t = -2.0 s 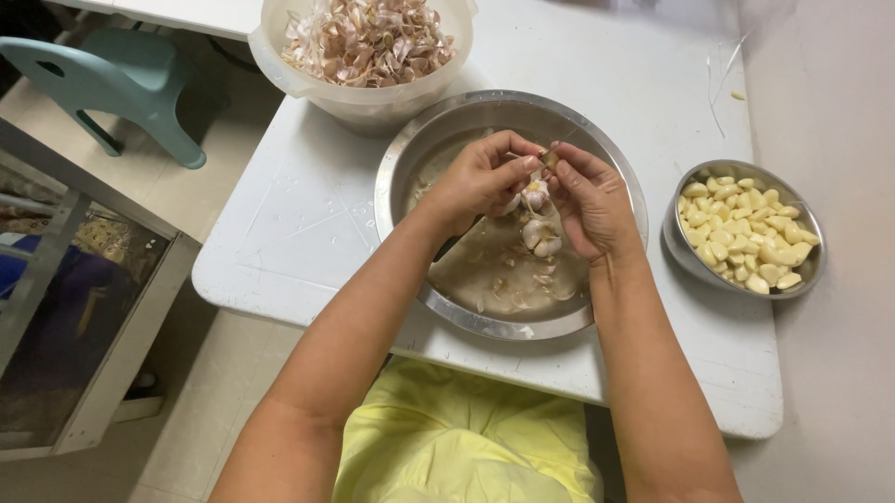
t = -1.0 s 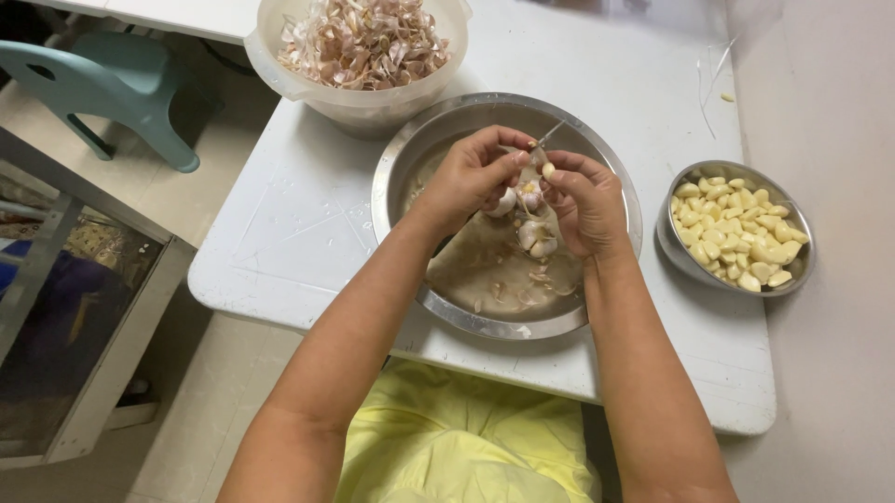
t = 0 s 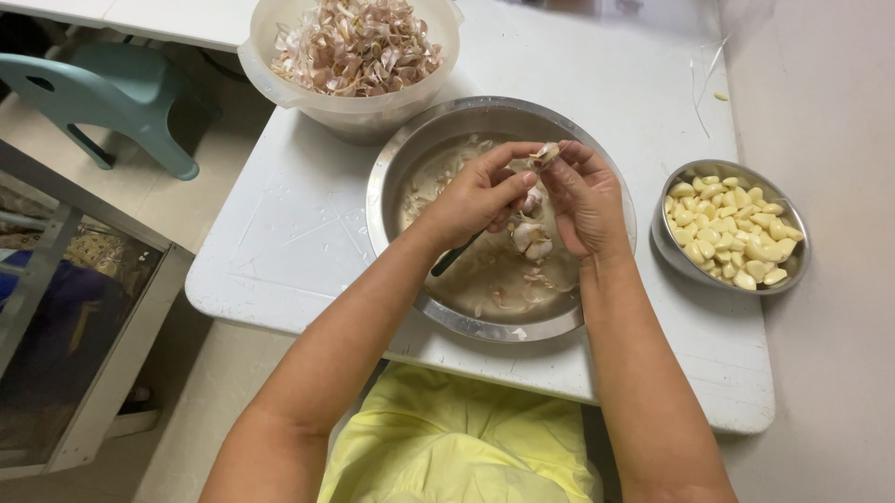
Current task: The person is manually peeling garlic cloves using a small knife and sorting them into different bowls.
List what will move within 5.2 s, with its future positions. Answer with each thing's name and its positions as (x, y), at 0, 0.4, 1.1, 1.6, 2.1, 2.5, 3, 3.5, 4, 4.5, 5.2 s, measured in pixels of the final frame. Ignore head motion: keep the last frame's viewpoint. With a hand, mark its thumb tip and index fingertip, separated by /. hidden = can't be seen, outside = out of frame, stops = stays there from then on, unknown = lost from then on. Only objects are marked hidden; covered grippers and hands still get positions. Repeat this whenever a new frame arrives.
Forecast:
small knife with dark green handle: (489, 217) (497, 205) (484, 215) (488, 215) (481, 213) (474, 204) (373, 51) (379, 47) (465, 108) (491, 186) (495, 185)
garlic clove: hidden hidden hidden hidden hidden hidden hidden hidden (490, 173) (534, 140) (533, 147)
left hand: (533, 174)/(544, 147) (536, 172)/(552, 147) (523, 163)/(538, 142) (527, 169)/(541, 143) (516, 160)/(531, 136) (502, 148)/(513, 122) (384, 34)/(393, 38) (391, 25)/outside (480, 92)/(482, 69) (521, 155)/(531, 127) (524, 154)/(540, 133)
right hand: (549, 162)/(559, 143) (551, 159)/(560, 144) (558, 157)/(561, 138) (549, 157)/(559, 137) (567, 153)/(565, 136) (715, 193)/(707, 167) (524, 207)/(512, 203) (456, 202)/(464, 199) (487, 186)/(487, 171) (538, 139)/(549, 130) (532, 146)/(544, 138)

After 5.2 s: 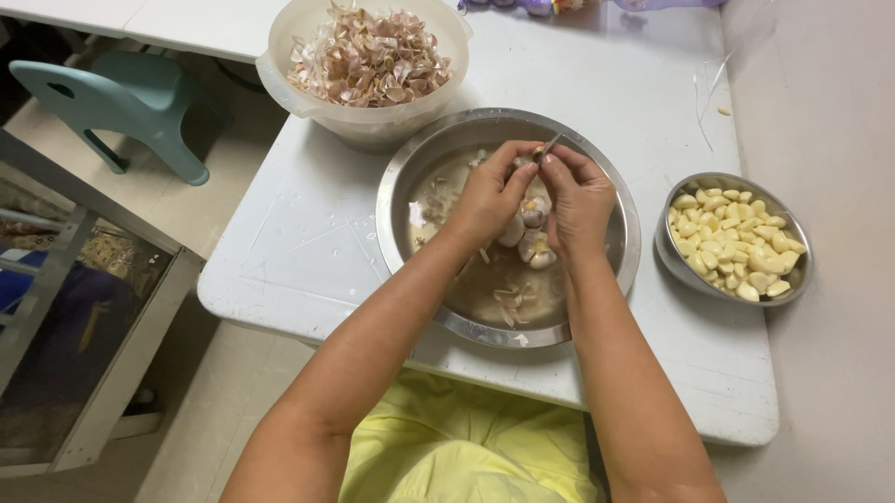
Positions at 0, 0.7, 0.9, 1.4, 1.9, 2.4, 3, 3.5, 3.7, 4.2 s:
small knife with dark green handle: (503, 193) (504, 199) (499, 202) (499, 206) (479, 200) (503, 214) (496, 216) stops
left hand: (533, 163)/(548, 143) (529, 156)/(538, 147) (529, 156)/(538, 147) (530, 159)/(540, 151) (499, 138)/(508, 127) (537, 171)/(552, 148) (527, 165)/(542, 145) stops
right hand: (540, 156)/(552, 147) (559, 151)/(554, 144) (550, 162)/(553, 149) (554, 158)/(548, 152) (552, 161)/(556, 143) (551, 158)/(561, 140) (556, 154)/(561, 137) (542, 160)/(556, 140) (547, 157)/(555, 136) (562, 154)/(560, 143)

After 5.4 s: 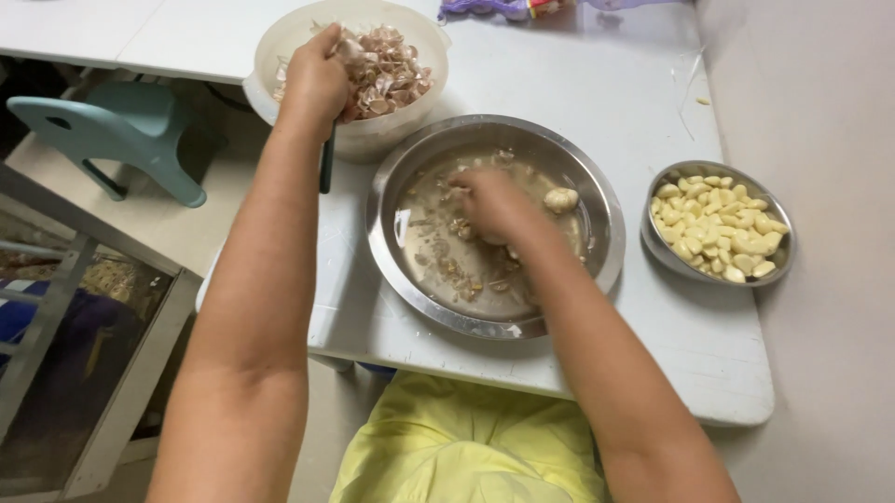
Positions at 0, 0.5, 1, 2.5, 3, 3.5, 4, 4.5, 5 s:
small knife with dark green handle: (330, 119) (324, 116) (455, 147) (488, 198) (484, 198) (484, 201) (484, 199) (467, 179) (482, 212)
garlic clove: hidden hidden (504, 164) (521, 155) (515, 150) (521, 159) (523, 165) (521, 159) (531, 150)
left hand: (328, 75)/(333, 25) (327, 53)/(315, 38) (479, 101)/(485, 96) (516, 166)/(524, 150) (502, 153)/(511, 148) (509, 160)/(516, 152) (510, 156)/(516, 148) (478, 135)/(484, 125) (516, 168)/(527, 143)
right hand: (460, 200)/(443, 190) (458, 223)/(457, 228) (507, 162)/(500, 157) (526, 151)/(523, 140) (519, 151)/(518, 137) (532, 156)/(534, 146) (528, 161)/(532, 150) (525, 167)/(529, 145) (532, 157)/(539, 138)

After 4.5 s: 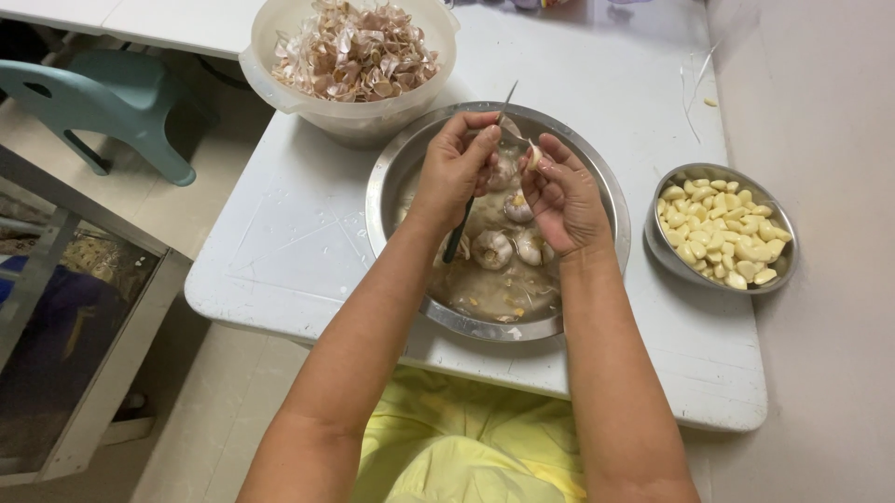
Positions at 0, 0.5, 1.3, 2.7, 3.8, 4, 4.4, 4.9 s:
small knife with dark green handle: (478, 173) (492, 209) (492, 208) (486, 214) (422, 116) (464, 171) (474, 179) (474, 183)
garlic clove: (534, 155) (546, 147) (545, 146) (685, 170) hidden hidden hidden hidden
partial garlic bulb with stem: hidden hidden hidden hidden (499, 182) (507, 163) (511, 157) (511, 165)
left hand: (493, 128)/(499, 118) (530, 164)/(543, 140) (521, 155)/(533, 135) (522, 162)/(536, 137) (476, 79)/(471, 78) (516, 183)/(506, 155) (510, 168)/(508, 155) (513, 176)/(508, 156)
right hand: (539, 163)/(543, 141) (545, 154)/(553, 134) (551, 149)/(555, 134) (693, 173)/(695, 153) (475, 185)/(480, 176) (507, 155)/(514, 149) (504, 156)/(511, 144) (518, 162)/(519, 149)

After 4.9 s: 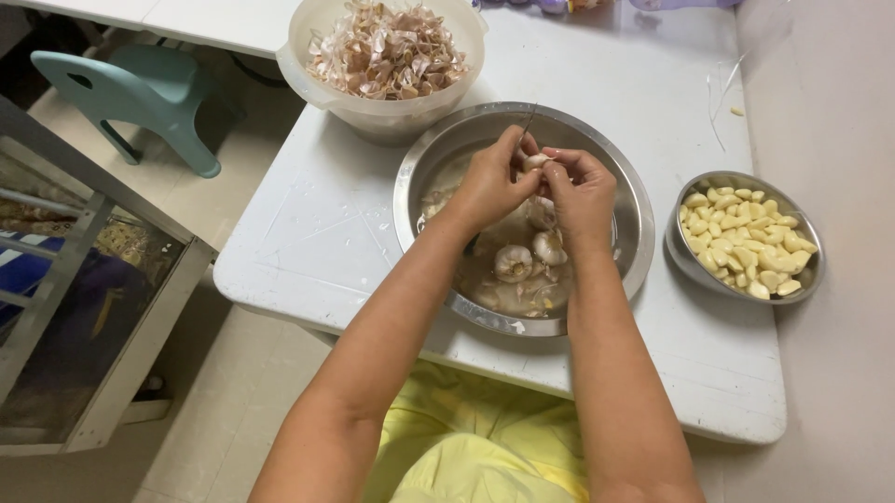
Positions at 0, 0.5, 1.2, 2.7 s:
small knife with dark green handle: (499, 180) (502, 179) (483, 201) (512, 199)
partial garlic bulb with stem: (537, 163) (549, 161) (527, 183) hidden
garlic clove: hidden (556, 153) (577, 145) (554, 150)
left hand: (539, 174)/(535, 155) (528, 150)/(525, 146) (531, 146)/(519, 146) (541, 147)/(549, 143)
right hand: (545, 161)/(546, 148) (560, 167)/(563, 144) (585, 151)/(593, 140) (549, 150)/(560, 136)

